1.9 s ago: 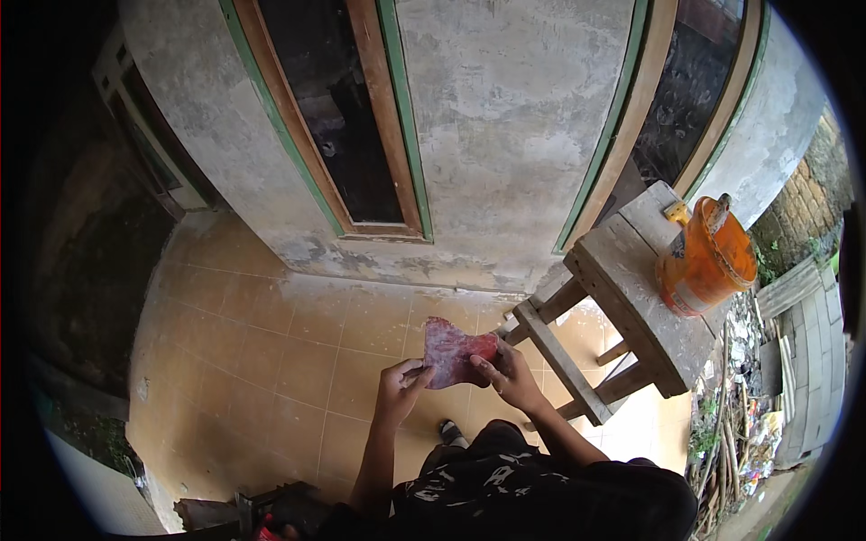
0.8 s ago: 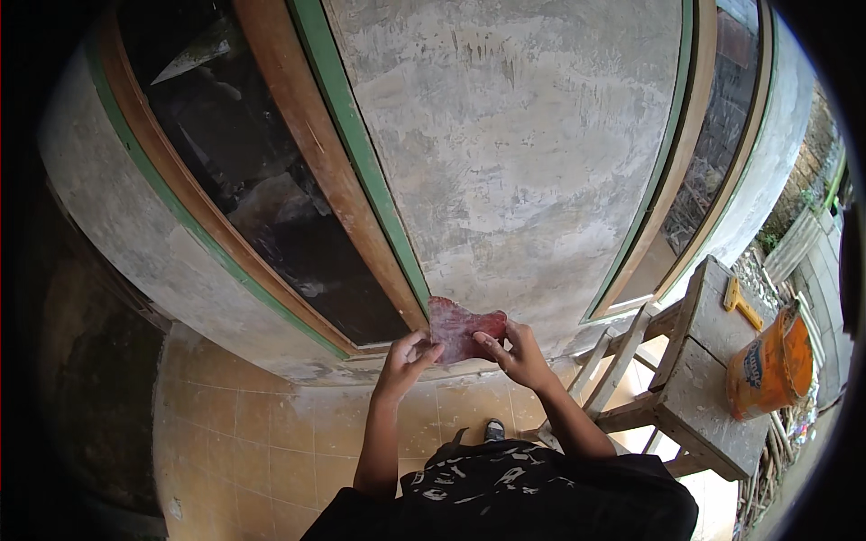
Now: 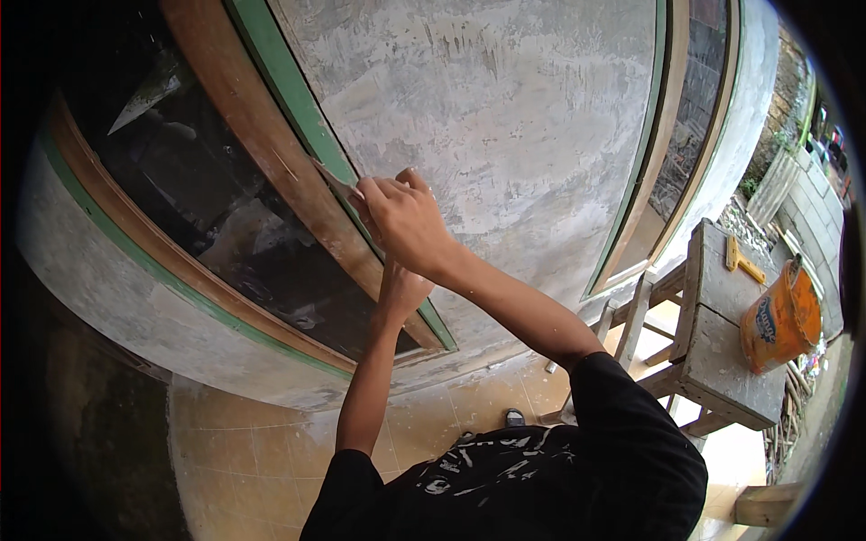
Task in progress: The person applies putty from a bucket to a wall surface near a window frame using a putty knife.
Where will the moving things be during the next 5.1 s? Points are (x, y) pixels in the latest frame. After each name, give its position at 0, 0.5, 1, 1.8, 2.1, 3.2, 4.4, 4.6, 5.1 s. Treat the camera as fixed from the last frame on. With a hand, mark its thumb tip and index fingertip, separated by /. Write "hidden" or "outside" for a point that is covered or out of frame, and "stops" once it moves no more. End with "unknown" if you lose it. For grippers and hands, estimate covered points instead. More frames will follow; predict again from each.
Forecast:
red plastic putty scraper: (345, 191) (563, 101) (499, 43) (501, 96) (579, 90) (444, 171) (359, 47) (364, 63) (397, 125)
left hand: (441, 264)/(430, 244) (427, 246)/(418, 232) (426, 247)/(418, 234) (419, 245)/(411, 235) (419, 243)/(413, 232) (413, 247)/(409, 238) (426, 252)/(423, 241) stops
right hand: (372, 206)/(372, 200) (557, 113)/(563, 110) (516, 40)/(527, 28) (520, 95)/(525, 82) (574, 107)/(580, 111) (459, 175)/(469, 170) (376, 41)/(359, 41) (379, 80)/(368, 74) outside

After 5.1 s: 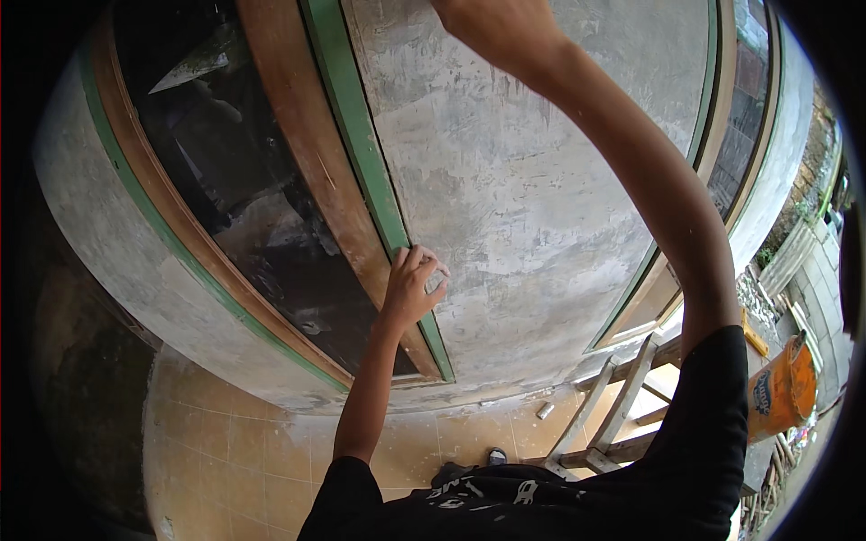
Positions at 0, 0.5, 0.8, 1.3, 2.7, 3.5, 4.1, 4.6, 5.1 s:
red plastic putty scraper: (445, 154) (462, 215) (489, 5) (504, 60) (532, 156) (525, 164) (516, 250) (536, 51) (506, 325)
left hand: (441, 284)/(442, 274) (437, 289)/(439, 281) (468, 262)/(455, 220) stops
right hand: outside (470, 226)/(463, 213) (526, 25)/(513, 15) (509, 51)/(501, 47) (549, 145)/(536, 142) (547, 150)/(529, 152) (532, 254)/(521, 241) (550, 77)/(537, 63) (513, 326)/(511, 326)

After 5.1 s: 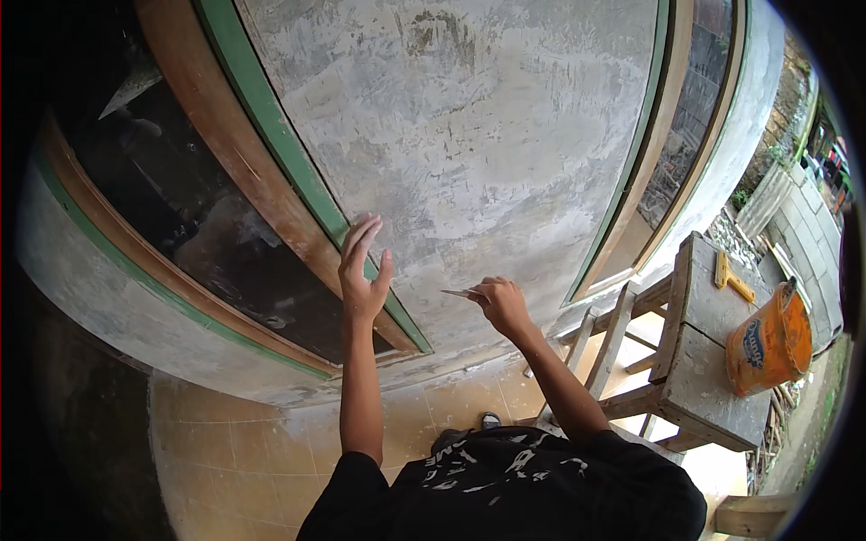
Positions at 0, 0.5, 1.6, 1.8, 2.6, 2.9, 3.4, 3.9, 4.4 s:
red plastic putty scraper: (464, 293) (459, 289) (478, 41) (485, 160) (448, 146) (478, 251) (437, 49) (426, 355) (442, 416)
left hand: (388, 254)/(378, 221) (429, 308)/(430, 304) (399, 236)/(388, 226) (401, 214)/(379, 177) (397, 215)/(372, 170) (379, 217)/(372, 171) (402, 281)/(383, 239) (411, 370)/(408, 364) (420, 442)/(420, 436)
right hand: (471, 294)/(470, 293) (478, 277)/(468, 286) (501, 67)/(490, 55) (500, 162)/(489, 152) (461, 185)/(436, 163) (490, 244)/(497, 245) (456, 33)/(436, 8) (441, 366)/(431, 354) (451, 409)/(445, 408)

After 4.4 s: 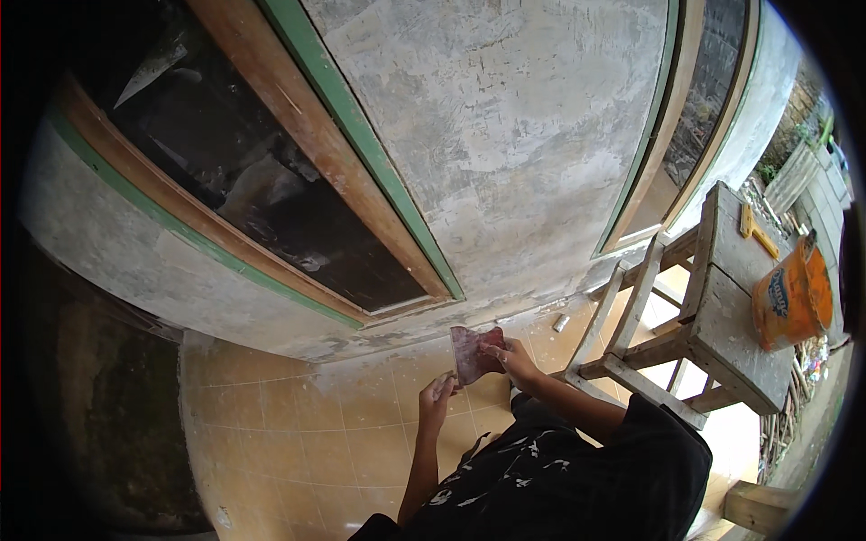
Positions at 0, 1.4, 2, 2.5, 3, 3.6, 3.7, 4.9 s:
red plastic putty scraper: (475, 353) (686, 423) hidden (837, 266) (843, 265) hidden hidden (821, 280)
orange plastic bucket: (792, 299) (792, 299) (792, 299) (793, 301) (799, 299) (799, 320) (798, 323) (787, 305)
left hand: (451, 381)/(451, 376) (637, 448)/(631, 419) (771, 350)/(784, 301) (789, 341)/(793, 253) (788, 346)/(799, 267) (780, 374)/(798, 318) (777, 375)/(796, 323) (783, 347)/(777, 278)
right hand: (483, 346)/(478, 346) (692, 438)/(687, 433) unknown

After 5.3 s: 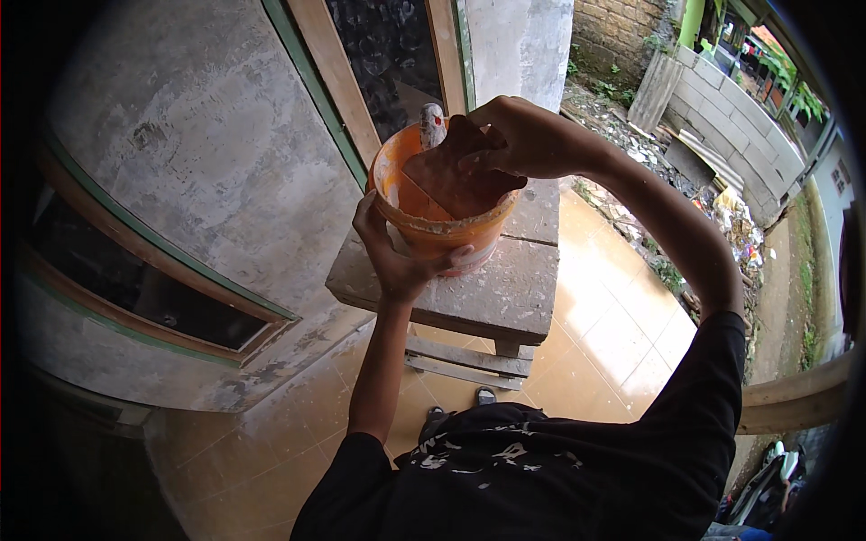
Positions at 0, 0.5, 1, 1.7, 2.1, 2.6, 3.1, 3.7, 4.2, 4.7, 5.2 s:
red plastic putty scraper: (457, 170) (473, 117) (440, 111) (313, 364) (294, 346) (304, 316) (293, 312) (301, 305) (291, 308) (292, 303) (292, 291)
left hand: (472, 252)/(375, 191) (468, 250)/(378, 188) (422, 271)/(383, 216) (256, 389)/(251, 394) (234, 373)/(234, 372) (217, 295)/(219, 295) stops
right hand: (468, 167)/(459, 142) (488, 110)/(480, 94) (464, 103)/(465, 95) (326, 364)/(322, 364) (307, 344)/(301, 344) (314, 315)/(310, 316) (302, 310)/(297, 310) (304, 301)/(300, 302) (295, 308)/(292, 311) (295, 302)/(293, 305) (293, 287)/(292, 288)

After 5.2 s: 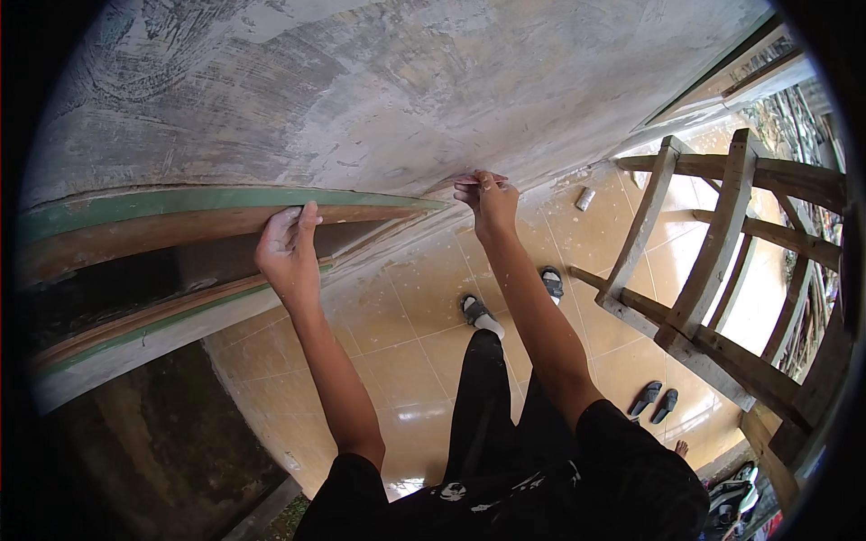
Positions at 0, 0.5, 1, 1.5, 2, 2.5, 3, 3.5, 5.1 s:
red plastic putty scraper: (474, 180) (479, 218) (459, 202) (469, 204) (461, 196) (467, 186) (474, 203) (461, 187) (421, 180)
left hand: (311, 207)/(305, 209) (310, 203)/(305, 206) (312, 204)/(307, 201) (309, 201)/(312, 193) (309, 201)/(315, 191) (309, 205)/(313, 195) (309, 205)/(311, 195) (313, 209)/(315, 196) (314, 229)/(298, 196)
right hand: (476, 173)/(471, 173) (490, 226)/(485, 223) (471, 214)/(465, 213) (474, 211)/(473, 215) (473, 213)/(469, 209) (468, 193)/(465, 200) (476, 211)/(479, 219) (473, 205)/(467, 204) (423, 171)/(422, 181)

